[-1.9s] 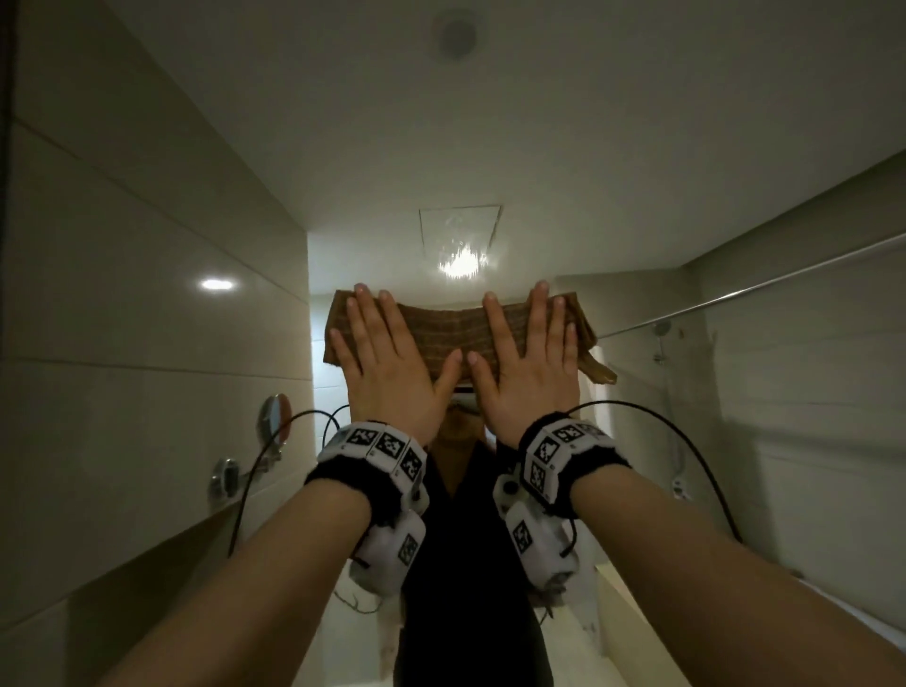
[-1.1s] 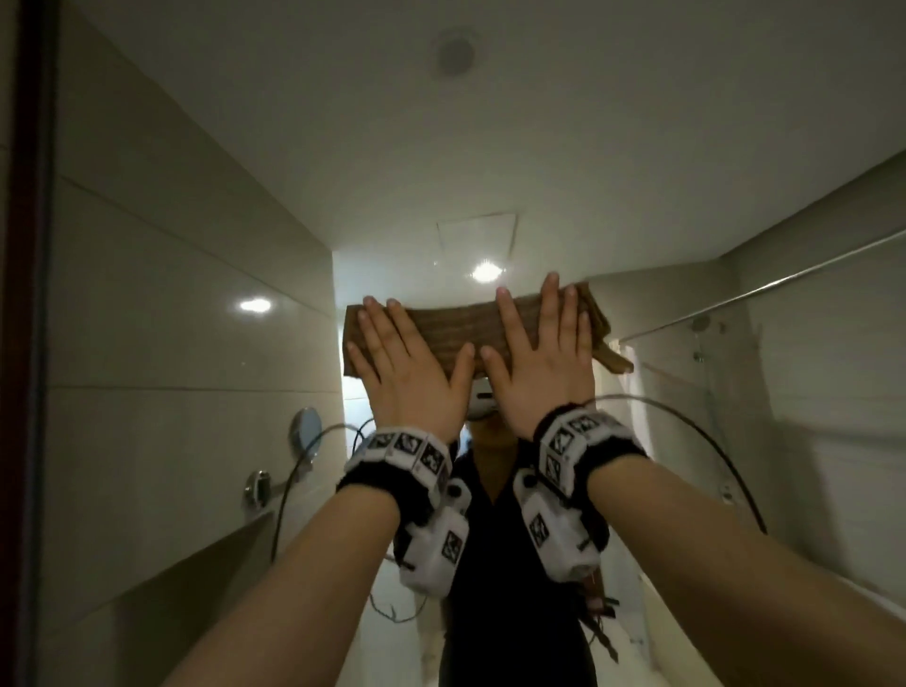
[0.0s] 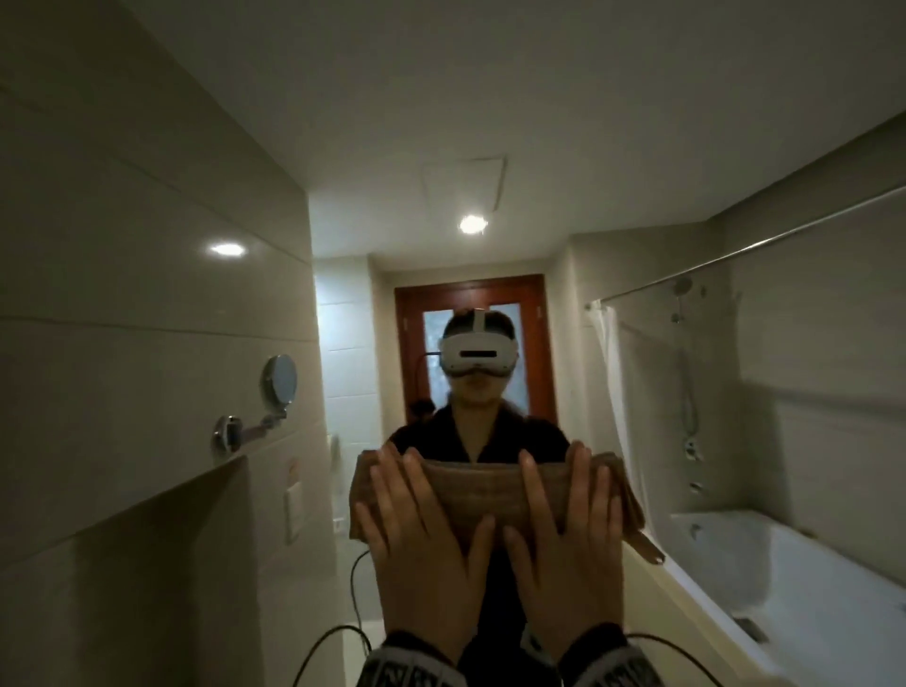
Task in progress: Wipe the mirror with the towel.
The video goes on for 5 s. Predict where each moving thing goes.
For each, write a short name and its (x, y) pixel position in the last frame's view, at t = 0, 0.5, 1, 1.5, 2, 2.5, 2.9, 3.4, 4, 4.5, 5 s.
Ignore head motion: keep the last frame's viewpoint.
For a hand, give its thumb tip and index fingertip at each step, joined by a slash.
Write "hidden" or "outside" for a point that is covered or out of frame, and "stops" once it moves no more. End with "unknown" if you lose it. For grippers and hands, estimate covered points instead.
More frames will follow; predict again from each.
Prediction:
brown towel: (493, 499) (494, 329) (523, 611) (513, 419) outside outside outside outside outside outside outside
left hand: (488, 512)/(411, 458) (489, 347)/(408, 296) (519, 625)/(439, 566) (513, 436)/(426, 392) outside outside outside outside outside outside outside
right hand: (507, 517)/(527, 463) (512, 354)/(537, 295) (542, 630)/(559, 563) (532, 439)/(557, 382) outside outside outside outside outside outside outside/(387, 678)

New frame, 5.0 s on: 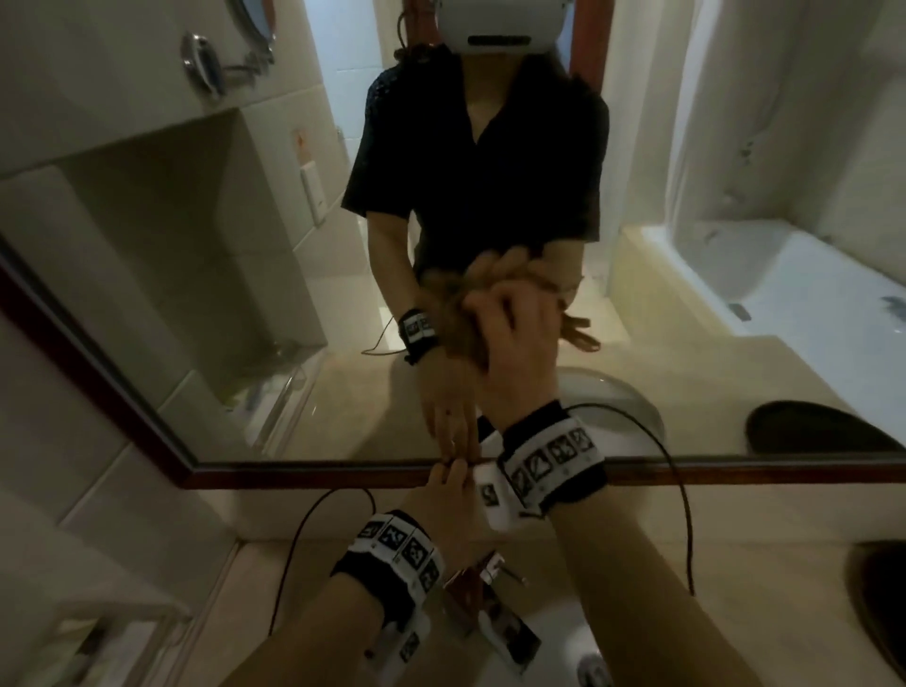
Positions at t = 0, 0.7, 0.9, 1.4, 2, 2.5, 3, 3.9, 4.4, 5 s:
brown towel: (484, 320) (571, 391) (626, 373) (675, 469) (745, 473) (733, 473) (872, 472) outside outside outside
left hand: (465, 515)/(465, 469) (475, 537)/(472, 466) (480, 542)/(472, 466) (481, 549)/(474, 467) (662, 524)/(644, 461) (689, 533)/(661, 466) (697, 539)/(655, 470) (833, 529)/(799, 467) (856, 542)/(808, 468) (857, 512)/(813, 472)
right hand: (470, 329)/(482, 297) (553, 393)/(562, 367) (614, 383)/(631, 362) (665, 480)/(671, 456) (747, 491)/(734, 466) (738, 511)/(726, 478) (887, 489)/(864, 474) outside outside outside

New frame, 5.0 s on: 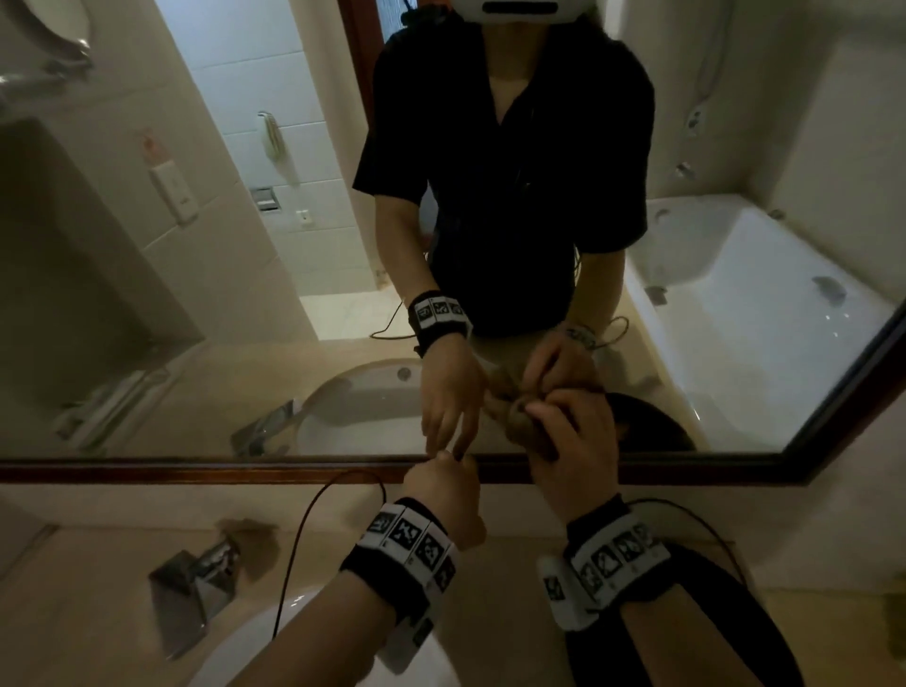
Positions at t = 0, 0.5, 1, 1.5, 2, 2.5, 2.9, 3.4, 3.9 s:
brown towel: (535, 424) (513, 440) (605, 100) (544, 221) (537, 440) (712, 311) outside (769, 448) (878, 283)
left hand: (469, 513)/(462, 472) (474, 516)/(460, 509) (477, 519)/(462, 506) (471, 524)/(453, 513) (464, 527)/(453, 521) (632, 505)/(629, 478) (646, 513)/(654, 492) (655, 507)/(652, 487) (653, 507)/(645, 488)
right hand: (531, 417)/(533, 410) (517, 443)/(505, 420) (587, 102)/(602, 60) (537, 229)/(526, 195) (541, 445)/(523, 433) (720, 320)/(704, 289) outside (759, 457)/(761, 431) (885, 284)/(904, 258)

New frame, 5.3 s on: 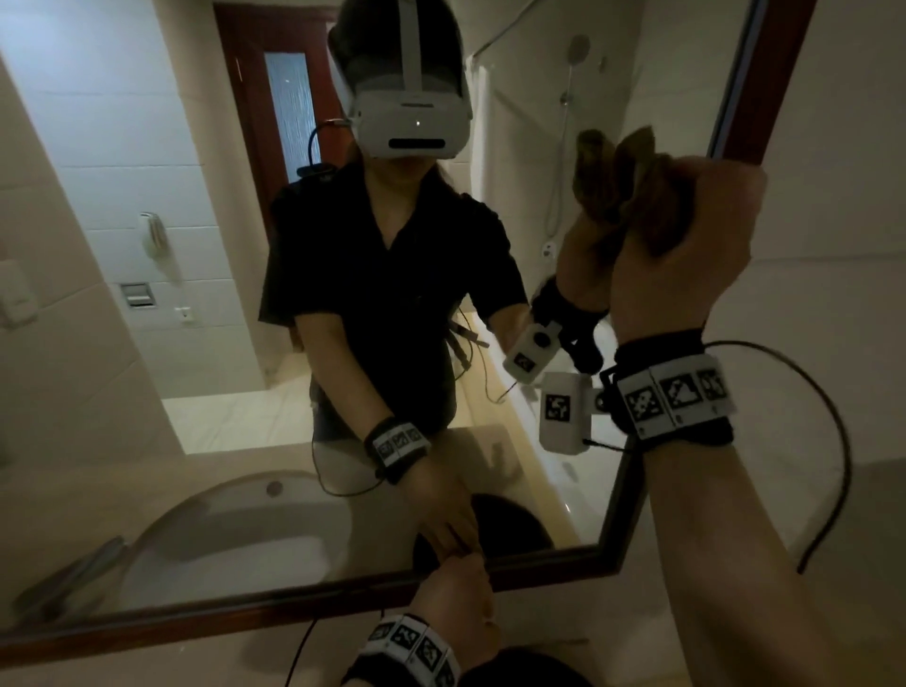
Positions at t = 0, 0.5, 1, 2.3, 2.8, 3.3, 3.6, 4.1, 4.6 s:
brown towel: hidden (598, 243) (537, 174) (544, 179) (537, 254) (399, 446) (545, 382) (597, 421) (614, 374)
left hand: (491, 617)/(486, 619) (484, 620)/(480, 607) (489, 619)/(480, 596) (483, 609)/(480, 592) (482, 628)/(477, 617) (474, 637)/(475, 602) (495, 642)/(497, 585) (563, 592)/(557, 555) (609, 452)/(619, 415)

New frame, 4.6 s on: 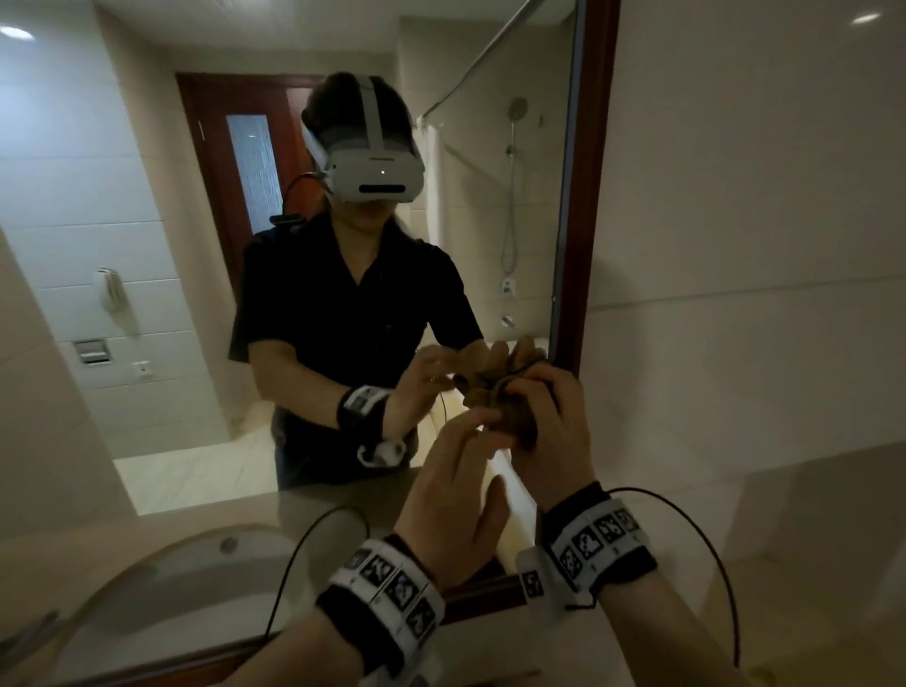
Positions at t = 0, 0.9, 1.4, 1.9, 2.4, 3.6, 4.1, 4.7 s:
brown towel: (510, 407) (538, 427) (539, 366) (519, 456) (557, 154) outside (563, 29) outside
left hand: (499, 476)/(509, 443) (553, 472)/(529, 401) (560, 400)/(538, 336) (525, 503)/(525, 438) (562, 200)/(554, 107) outside (556, 108)/(563, 5) outside
right hand: (508, 420)/(508, 389) (578, 429)/(548, 402) (597, 309)/(590, 331) (587, 307)/(588, 331) (630, 152)/(624, 200) (610, 115)/(574, 161) (611, 104)/(600, 176) outside/(601, 82)

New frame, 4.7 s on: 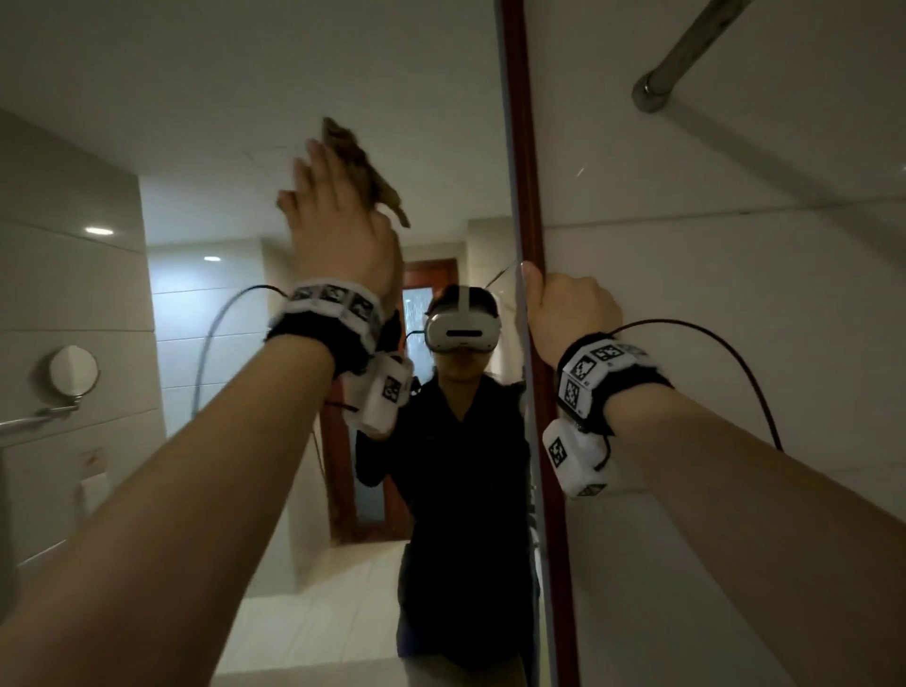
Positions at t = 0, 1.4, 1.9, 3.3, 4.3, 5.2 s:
brown towel: (347, 173) (278, 198) (433, 183) (494, 243) (477, 309) (498, 629)
left hand: (370, 219)/(327, 152) (294, 253)/(272, 190) (434, 235)/(420, 160) (491, 300)/(487, 234) (468, 357)/(466, 285) (466, 683)/(498, 612)
right hand: (525, 264)/(548, 317) (529, 265)/(550, 316) (532, 266)/(549, 310) (531, 269)/(549, 315) (526, 264)/(546, 313) (530, 293)/(552, 311)

